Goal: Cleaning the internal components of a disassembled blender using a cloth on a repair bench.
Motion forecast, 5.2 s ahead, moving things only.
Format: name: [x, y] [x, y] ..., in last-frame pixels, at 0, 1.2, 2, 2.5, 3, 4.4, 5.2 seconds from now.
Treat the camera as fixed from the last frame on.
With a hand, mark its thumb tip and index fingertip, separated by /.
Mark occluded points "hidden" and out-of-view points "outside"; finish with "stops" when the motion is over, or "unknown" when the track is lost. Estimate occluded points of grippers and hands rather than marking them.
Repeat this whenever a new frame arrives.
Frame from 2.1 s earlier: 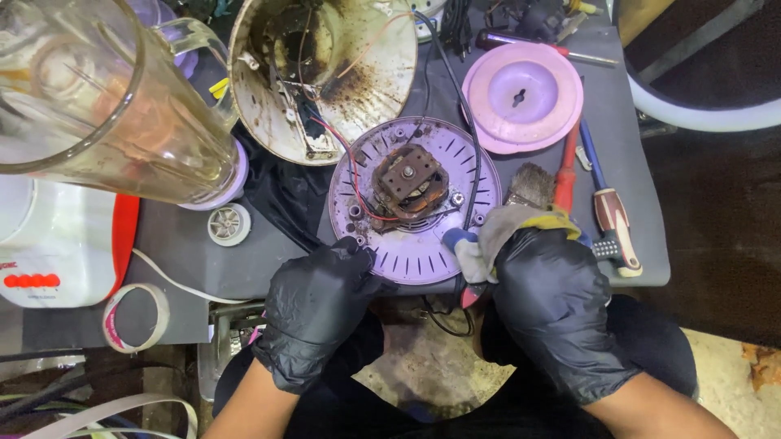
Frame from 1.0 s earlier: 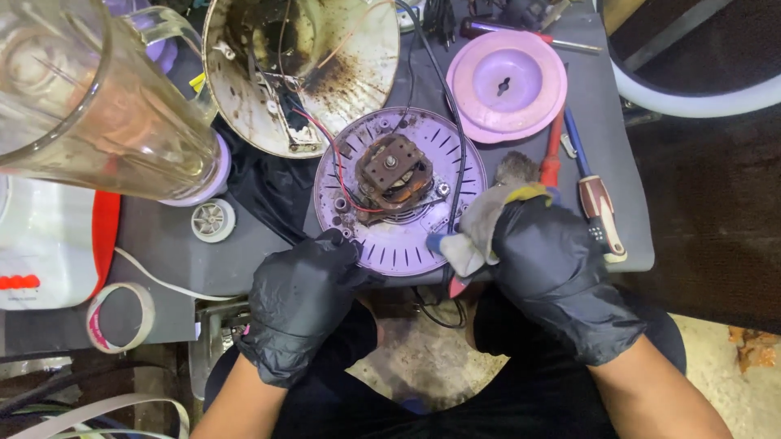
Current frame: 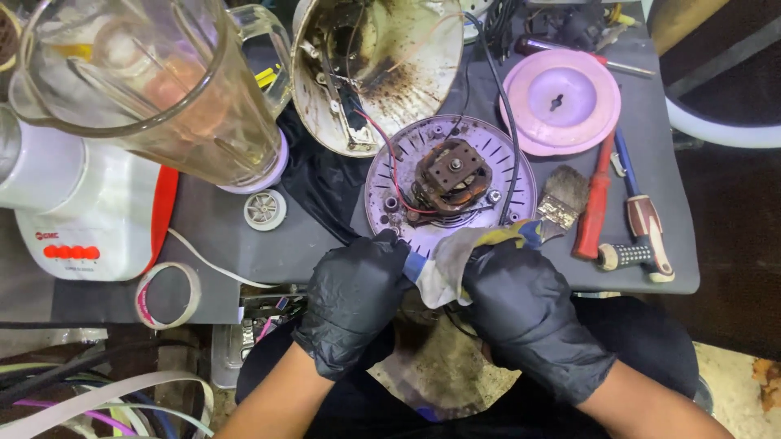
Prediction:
grey, blue and yellow cleaning cloth: [454, 260] [439, 256] [438, 259] [436, 258] [437, 259] [424, 265] [444, 270]
left hand: [404, 274]/[401, 253] [397, 270]/[399, 253] [345, 151]/[338, 132] [346, 148]/[340, 127] [351, 152]/[339, 135] [346, 157]/[347, 153] [356, 171]/[361, 173]
right hand: [449, 285]/[444, 252] [433, 269]/[445, 252] [420, 270]/[443, 250] [437, 277]/[441, 242] [446, 273]/[465, 251] [414, 281]/[412, 245] [438, 298]/[447, 263]

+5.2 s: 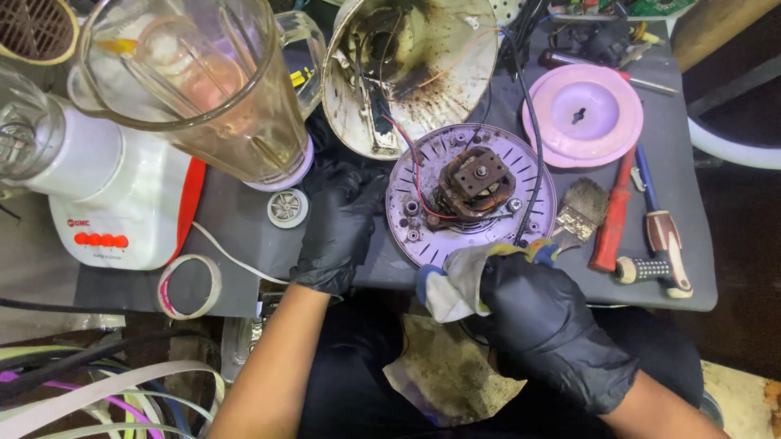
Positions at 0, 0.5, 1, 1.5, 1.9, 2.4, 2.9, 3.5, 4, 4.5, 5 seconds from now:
grey, blue and yellow cleaning cloth: [464, 276] [470, 280] [462, 284] [466, 281] [462, 284] [464, 286] [463, 287] [447, 280] [458, 277] [450, 280] [434, 275]
left hand: [385, 174]/[388, 177] [383, 162]/[382, 147] [379, 159]/[383, 139] [377, 162]/[381, 144] [377, 165]/[377, 145] [378, 165]/[375, 143] [383, 159]/[385, 136] [381, 165]/[379, 144] [377, 164]/[380, 152] [380, 168]/[381, 149] [384, 183]/[382, 159]
right hand: [456, 303]/[467, 269] [466, 299]/[460, 268] [453, 294]/[454, 293] [472, 315]/[455, 270] [458, 305]/[465, 300] [461, 311]/[458, 290] [472, 312]/[467, 282] [452, 312]/[451, 281] [453, 308]/[454, 276] [448, 307]/[451, 274] [440, 289]/[436, 274]

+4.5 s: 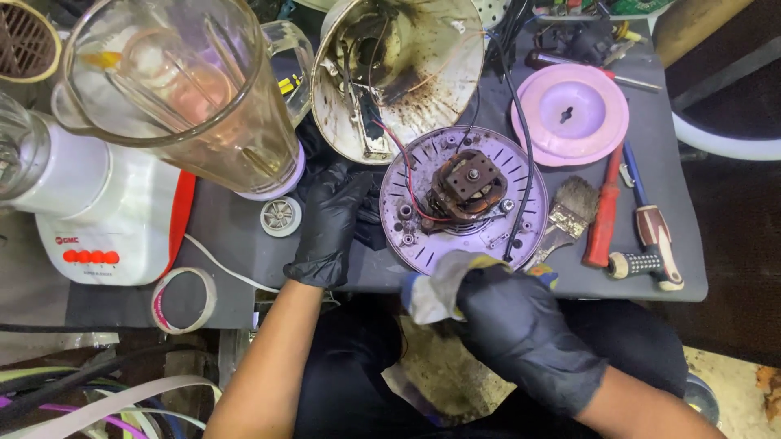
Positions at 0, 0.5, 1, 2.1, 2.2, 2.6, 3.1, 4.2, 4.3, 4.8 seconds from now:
grey, blue and yellow cleaning cloth: [444, 282] [428, 278] [420, 275] [444, 276] [449, 276] [476, 276] [548, 252] [528, 244] [528, 240] [539, 232]
left hand: [369, 173]/[369, 154] [374, 189]/[370, 164] [378, 193]/[366, 159] [385, 194]/[380, 172] [386, 191]/[381, 174] [393, 188]/[390, 175] [396, 188]/[388, 174] [484, 293]/[476, 277] [479, 292]/[473, 279] [479, 288]/[474, 270]
right hand: [444, 308]/[445, 276] [434, 291]/[430, 276] [408, 280]/[420, 264] [463, 284]/[460, 250] [463, 285]/[466, 258] [478, 279]/[483, 264] [563, 254]/[560, 227] [518, 218]/[548, 233] [511, 210]/[538, 225] [507, 225]/[546, 235]

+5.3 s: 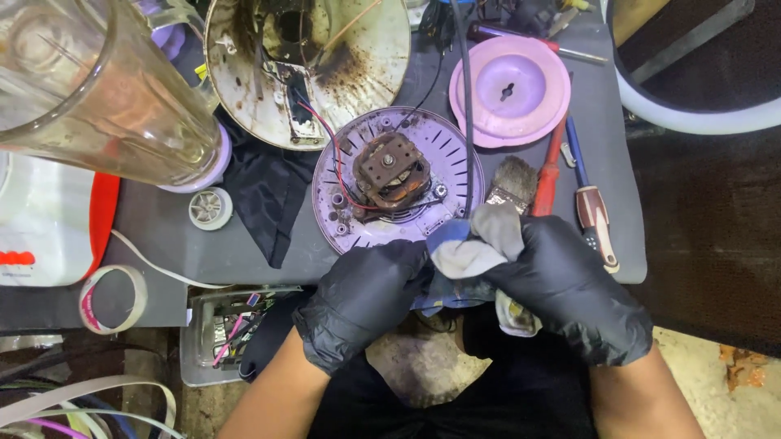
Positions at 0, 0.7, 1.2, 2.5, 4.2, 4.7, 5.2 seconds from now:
grey, blue and yellow cleaning cloth: [476, 248] [485, 259] [468, 250] [467, 247] [484, 211] [458, 212] [459, 211]
black power cord: [469, 122] [382, 139] [350, 142] [374, 149] [384, 146] [398, 149] [398, 150]
left hand: [421, 275]/[424, 254] [443, 270]/[436, 239] [422, 266]/[430, 242] [424, 262]/[429, 264] [417, 269]/[427, 253] [418, 263]/[428, 251] [419, 266]/[426, 258]
right hand: [452, 255]/[479, 262] [478, 259]/[497, 249] [467, 257]/[465, 239] [462, 270]/[460, 234] [464, 237]/[466, 184] [466, 244]/[459, 209] [456, 226]/[473, 206]

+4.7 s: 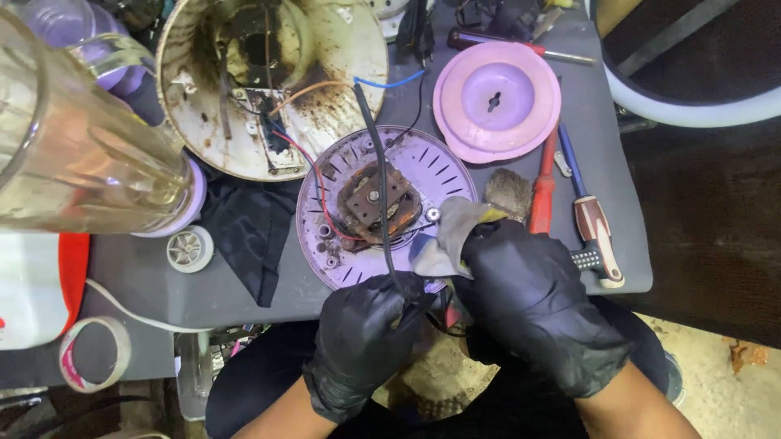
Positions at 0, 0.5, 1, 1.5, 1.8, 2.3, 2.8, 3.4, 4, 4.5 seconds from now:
grey, blue and yellow cleaning cloth: [451, 237] [452, 226] [449, 238] [454, 249] [515, 242] [461, 250] [492, 249] [437, 245] [449, 238] [455, 232]
left hand: [414, 298]/[423, 284] [415, 300]/[422, 291] [416, 298]/[417, 299] [425, 301]/[423, 292] [424, 298]/[408, 306] [424, 298]/[420, 299] [422, 299]/[419, 290] [421, 301]/[415, 305] [416, 300]/[412, 303] [423, 302]/[418, 289]
right hand: [462, 271]/[452, 233] [450, 242]/[466, 219] [484, 255]/[487, 260] [461, 285]/[457, 231] [516, 202]/[487, 178] [439, 262]/[458, 239] [474, 245]/[491, 251] [418, 268]/[456, 264] [419, 250]/[455, 252] [429, 238]/[459, 261]

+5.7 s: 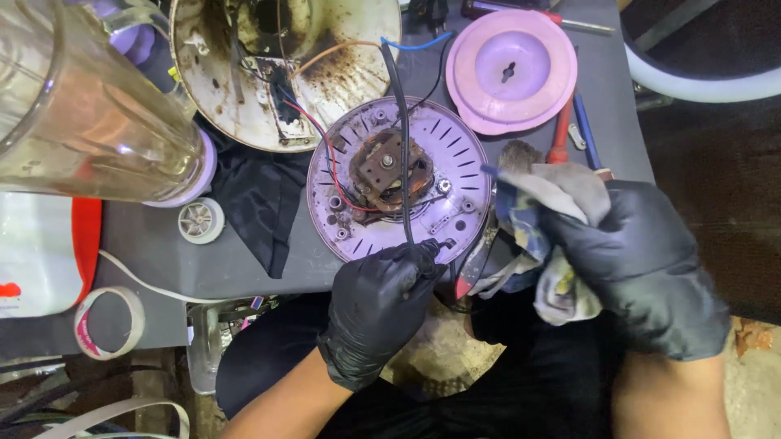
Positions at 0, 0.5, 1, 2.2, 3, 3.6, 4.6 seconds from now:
grey, blue and yellow cleaning cloth: [537, 219] [479, 221] [467, 231] [475, 233] [446, 221] [446, 229] [496, 215]
left hand: [423, 265]/[424, 267] [430, 271]/[428, 261] [438, 268]/[423, 270] [444, 269]/[433, 263] [424, 274]/[432, 266] [428, 276]/[433, 260] [444, 267]/[434, 268]
right hand: [534, 204]/[533, 190] [448, 233]/[467, 230] [501, 221]/[491, 209] [513, 239]/[499, 218] [476, 226]/[460, 203] [473, 226]/[461, 210] [567, 192]/[535, 204]

